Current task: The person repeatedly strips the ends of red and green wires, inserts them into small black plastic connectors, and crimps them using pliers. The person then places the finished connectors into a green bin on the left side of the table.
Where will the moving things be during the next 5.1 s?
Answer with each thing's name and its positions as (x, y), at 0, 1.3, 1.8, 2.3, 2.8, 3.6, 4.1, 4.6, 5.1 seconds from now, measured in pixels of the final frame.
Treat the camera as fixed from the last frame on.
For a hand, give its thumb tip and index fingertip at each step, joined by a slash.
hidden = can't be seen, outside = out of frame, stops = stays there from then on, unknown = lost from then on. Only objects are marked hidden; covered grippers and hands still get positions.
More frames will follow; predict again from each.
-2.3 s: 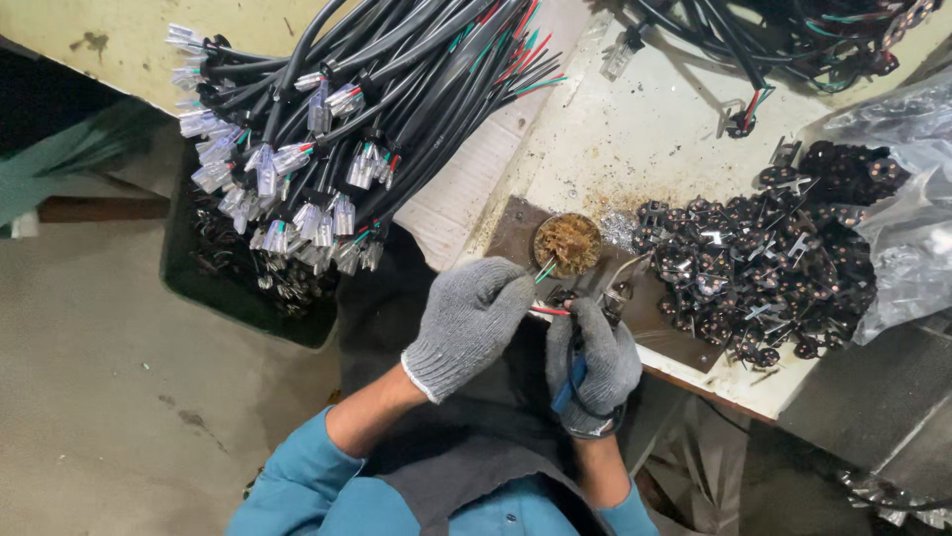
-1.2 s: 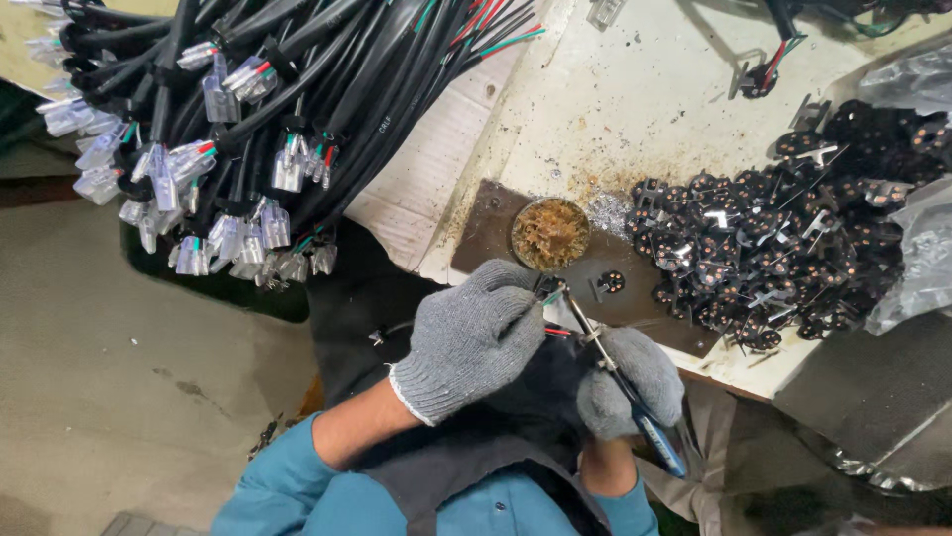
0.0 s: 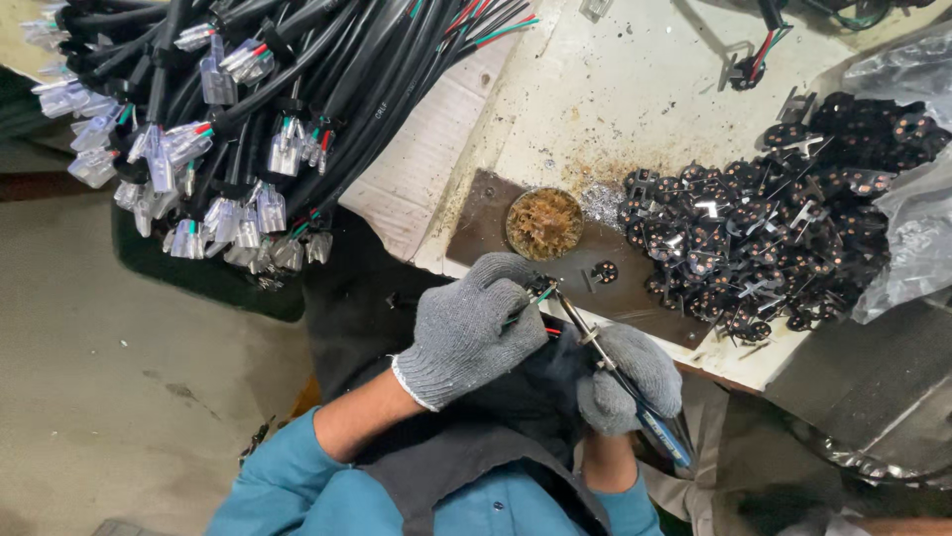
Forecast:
blue-handled soldering iron: (616, 372) (591, 375) (609, 370) (614, 366) (624, 339) (619, 319) (630, 319) (614, 325) (614, 352)
black cable with red and green wires: (530, 310) (517, 312) (515, 312) (514, 316) (510, 319) (507, 320) (508, 317) (507, 319) (502, 333)
small round black connector: (543, 284) (543, 284) (543, 284) (543, 284) (527, 298) (524, 299) (525, 297) (525, 299) (515, 306)
small round black connector: (604, 272) (604, 272) (604, 272) (604, 272) (604, 272) (556, 305) (567, 293) stops
left hand: (538, 314)/(521, 299) (535, 322)/(515, 305) (530, 319)/(507, 313) (531, 322)/(506, 315) (530, 328)/(506, 316) (528, 328)/(501, 316) (530, 330)/(502, 317) (524, 326)/(503, 312) (507, 361)/(506, 331)
right hand: (601, 365)/(607, 337) (573, 361)/(581, 338) (586, 359)/(588, 331) (590, 355)/(587, 333) (592, 315)/(621, 302) (550, 318)/(612, 298) (567, 308)/(640, 295) (568, 301)/(589, 291) (556, 344)/(573, 336)

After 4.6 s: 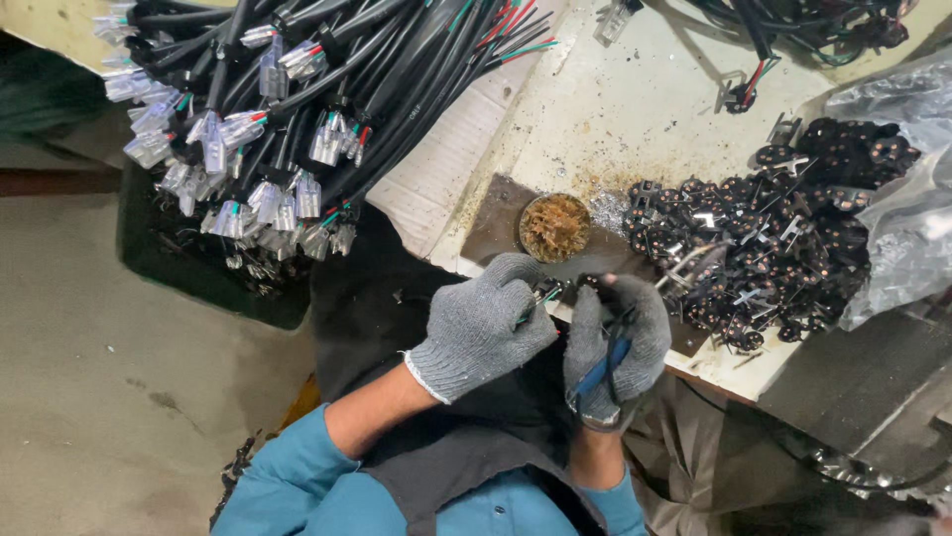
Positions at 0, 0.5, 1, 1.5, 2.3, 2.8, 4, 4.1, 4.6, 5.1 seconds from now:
blue-handled soldering iron: (632, 320) (631, 348) (612, 350) (612, 349) (632, 326) (578, 319) (599, 336) (619, 364) (593, 372) (587, 377)
black cable with red and green wires: (531, 308) (527, 320) (537, 344) (539, 341) (523, 252) (522, 288) (522, 292) stops
small round black connector: (550, 287) (541, 292) (544, 325) (546, 329) (539, 309) (536, 298) (534, 283) stops
left hand: (547, 316)/(528, 300) (530, 347)/(532, 318) (535, 370)/(534, 355) (531, 372)/(535, 353) (534, 269)/(514, 267) (522, 308)/(512, 291) (531, 305)/(511, 297) (532, 307)/(514, 298) (538, 312)/(512, 303) (535, 317)/(513, 300)
right hand: (588, 297)/(609, 287) (575, 339)/(591, 331) (550, 364)/(607, 326) (553, 355)/(610, 328) (583, 312)/(630, 310) (524, 307)/(555, 288) (591, 328)/(606, 304) (602, 351)/(608, 321) (577, 347)/(579, 333) (574, 352)/(576, 339)

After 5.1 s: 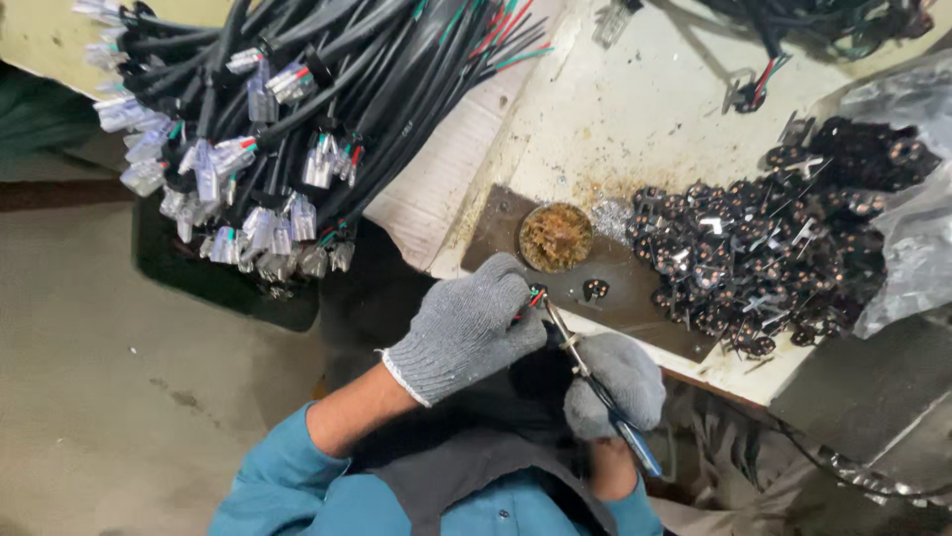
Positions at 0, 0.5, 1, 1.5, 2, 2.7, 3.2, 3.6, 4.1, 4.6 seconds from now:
blue-handled soldering iron: (595, 384) (617, 371) (595, 380) (599, 374) (591, 386) (662, 368) (641, 330) (654, 333) (668, 289) (637, 336)
black cable with red and green wires: (527, 307) (529, 304) (528, 306) (520, 312) (523, 309) (521, 312) (492, 304) (486, 301) (490, 300) (494, 303)
small round black connector: (537, 293) (540, 291) (537, 292) (534, 295) (535, 293) (535, 296) (506, 286) (500, 282) (505, 281) (510, 285)
small round black connector: (595, 289) (595, 289) (595, 289) (595, 289) (595, 289) (595, 289) (600, 294) (610, 309) (557, 289) (557, 289)
left hand: (541, 325)/(517, 308) (543, 321)/(515, 308) (545, 323)/(517, 305) (541, 320)/(512, 310) (543, 318)/(516, 306) (542, 322)/(519, 305) (514, 312)/(488, 300) stops
right hand: (581, 359)/(584, 345) (604, 366)/(608, 336) (577, 363)/(585, 340) (587, 357)/(585, 335) (587, 359)/(580, 347) (630, 337)/(673, 312) (601, 298)/(646, 282) (605, 313)/(667, 310) (650, 266)/(674, 247) (582, 311)/(617, 299)

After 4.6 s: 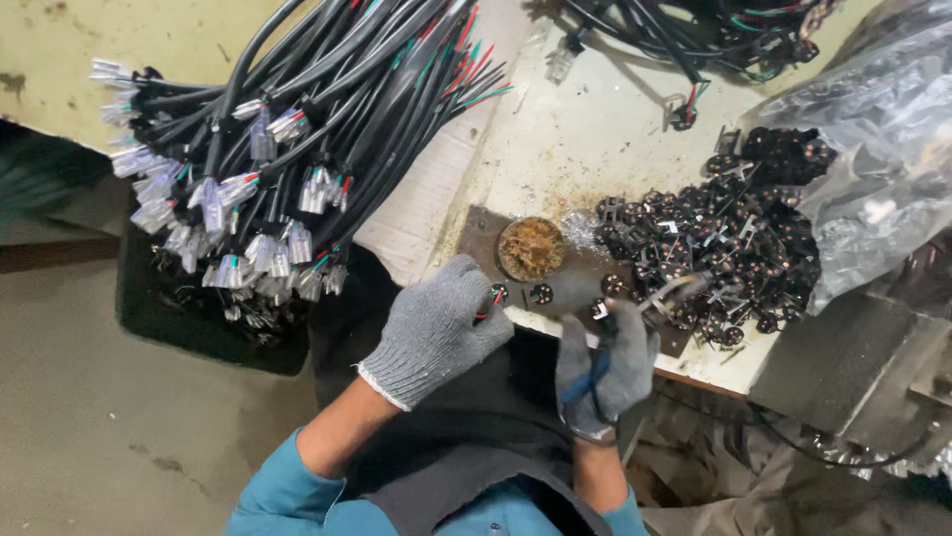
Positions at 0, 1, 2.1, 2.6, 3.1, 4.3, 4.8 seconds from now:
blue-handled soldering iron: (620, 333) (580, 330) (587, 315) (589, 320) (673, 435) (623, 365) (694, 328)
black cable with red and green wires: (485, 311) (484, 310) (427, 357) hidden hidden hidden hidden
black cable with red and green wires: hidden hidden hidden hidden hidden (512, 366) (525, 342)
small round black connector: (498, 293) (502, 292) (463, 317) hidden hidden hidden hidden
small round black connector: (602, 311) hidden hidden hidden (588, 286) stops
left hand: (503, 314)/(476, 305) (503, 315)/(479, 308) (427, 366)/(439, 343) outside (375, 186)/(368, 197) (500, 380)/(504, 380) (525, 347)/(524, 343)
right hand: (568, 317)/(598, 301) (572, 318)/(577, 293) (578, 308)/(580, 297) (585, 307)/(590, 294) (625, 399)/(626, 415) (574, 352)/(588, 327) (605, 326)/(622, 321)

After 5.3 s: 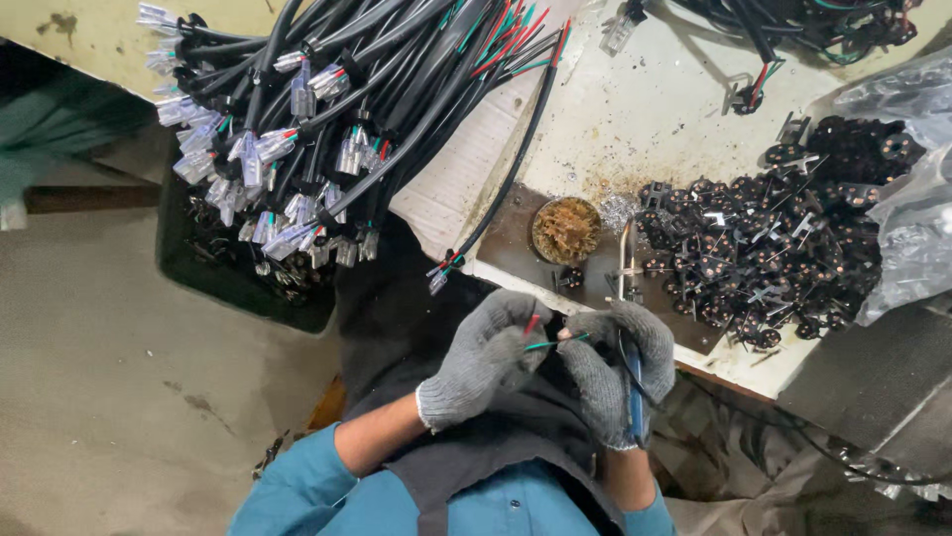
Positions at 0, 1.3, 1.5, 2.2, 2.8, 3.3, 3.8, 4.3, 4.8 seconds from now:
blue-handled soldering iron: (629, 331) (598, 311) (644, 342) (626, 365) (623, 371) (635, 364) (608, 373) (613, 365) (621, 355)
black cable with red and green wires: (527, 344) (545, 274) (523, 312) (545, 308) (547, 298) stops
left hand: (520, 326)/(542, 344) (543, 265)/(533, 267) (528, 294)/(522, 288) (550, 305)/(541, 294) (555, 312)/(534, 302) (558, 317)/(534, 305) (555, 314)/(530, 307) stops
right hand: (565, 346)/(619, 311) (564, 305)/(583, 295) (679, 335)/(654, 305) (615, 354)/(614, 332) (612, 362)/(615, 335) (629, 355)/(629, 331) (591, 351)/(599, 335) (602, 340)/(604, 329) (614, 342)/(607, 327)

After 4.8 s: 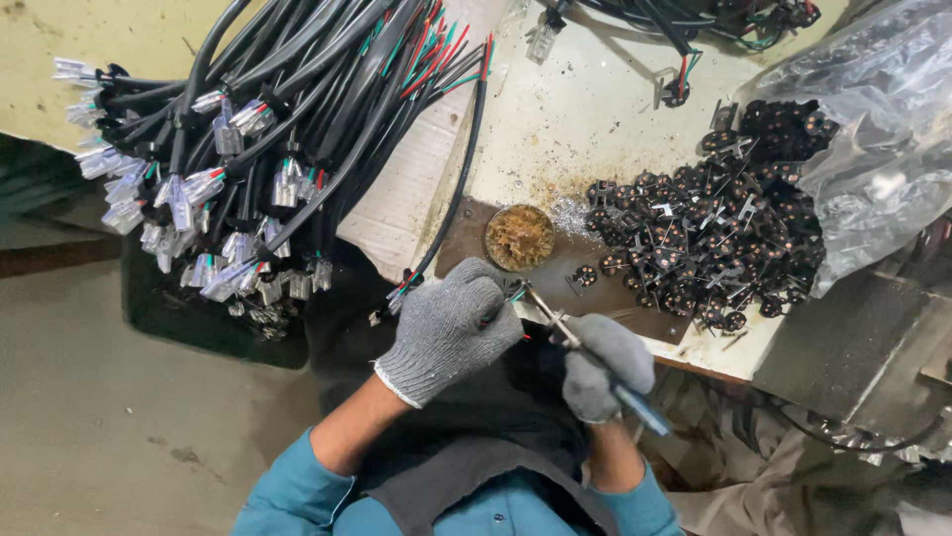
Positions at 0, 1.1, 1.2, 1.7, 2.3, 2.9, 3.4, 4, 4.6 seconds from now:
blue-handled soldering iron: (589, 354) (601, 313) (603, 311) (603, 309) (637, 324) (602, 362) (604, 358) (601, 346) (620, 323)
black cable with red and green wires: (506, 305) (504, 306) (503, 305) (505, 304) (507, 304) (496, 335) (526, 355) (522, 345) (489, 281)
small round black connector: (516, 287) (514, 288) (515, 288) (513, 288) (515, 288) (510, 296) (529, 342) (524, 330) (501, 283)
small round black connector: (585, 275) (582, 274) (560, 283) (551, 285) (566, 279) stops
left hand: (517, 317)/(492, 315) (516, 316)/(490, 314) (515, 314)/(489, 312) (515, 312)/(490, 314) (516, 315)/(491, 314) (503, 366)/(502, 337) (520, 384)/(516, 365) (520, 368)/(514, 348) (491, 286)/(483, 284)
right hand: (581, 342)/(572, 328) (575, 295)/(596, 280) (567, 297)/(585, 281) (565, 289)/(589, 280) (620, 307)/(624, 284) (552, 362)/(579, 338) (545, 371)/(595, 333) (545, 354)/(599, 321) (574, 316)/(619, 308)

